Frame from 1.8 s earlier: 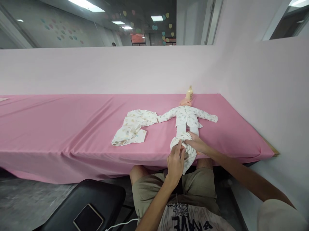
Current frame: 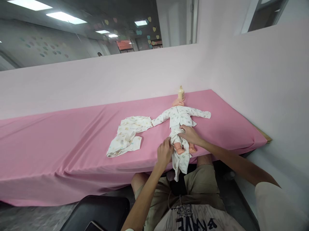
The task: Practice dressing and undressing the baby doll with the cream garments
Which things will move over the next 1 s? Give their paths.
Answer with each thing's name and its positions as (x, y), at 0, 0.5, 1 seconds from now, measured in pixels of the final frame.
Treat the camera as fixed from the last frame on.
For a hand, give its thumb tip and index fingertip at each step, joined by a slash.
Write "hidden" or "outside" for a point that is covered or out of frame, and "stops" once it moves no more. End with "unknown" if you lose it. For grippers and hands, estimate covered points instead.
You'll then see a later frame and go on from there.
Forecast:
left hand: (170, 145)/(170, 139) (177, 144)/(175, 137) (187, 142)/(187, 137)
right hand: (180, 133)/(179, 130) (197, 153)/(198, 155) (188, 163)/(187, 165)

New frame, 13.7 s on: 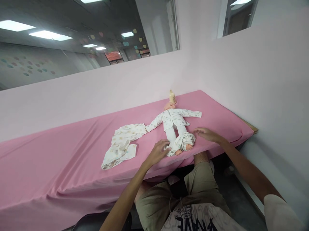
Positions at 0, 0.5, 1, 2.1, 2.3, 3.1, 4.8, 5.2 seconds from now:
cream baby pants with green print: (182, 143) (181, 144) (178, 137) (178, 140) (178, 140) (178, 140) (177, 138) (177, 136)
left hand: (170, 148)/(171, 144) (168, 148)/(167, 149) (162, 131)/(162, 134) (164, 128)/(166, 127) (161, 121)/(162, 122) (160, 121)/(161, 124) (161, 114)/(163, 113) (161, 112)/(165, 112)
right hand: (195, 134)/(191, 132) (189, 138)/(189, 138) (190, 127)/(189, 127) (180, 123)/(180, 124) (181, 112)/(180, 113) (176, 111)/(176, 109) (167, 123)/(166, 125) (167, 114)/(165, 115)

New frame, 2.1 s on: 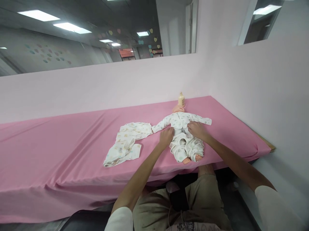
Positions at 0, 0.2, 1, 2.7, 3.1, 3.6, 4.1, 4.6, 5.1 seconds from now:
baby doll in a cream top: (182, 126) (182, 126) (182, 126) (182, 121) stops
left hand: (173, 131)/(174, 130) (169, 123)/(170, 124) (168, 123)/(169, 127) (169, 115)/(172, 115) (170, 114)/(174, 114) unknown
right hand: (190, 128)/(189, 130) (192, 116)/(190, 118) (187, 115)/(186, 113) (177, 127)/(175, 129) (177, 116)/(175, 118) (191, 128)/(191, 131) (192, 133)/(194, 134) (192, 124)/(192, 125) (192, 122)/(192, 122)

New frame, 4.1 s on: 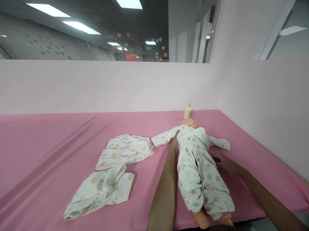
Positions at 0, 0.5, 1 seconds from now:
right hand: (209, 162)/(211, 164) (206, 146)/(205, 148) (208, 144)/(207, 144)

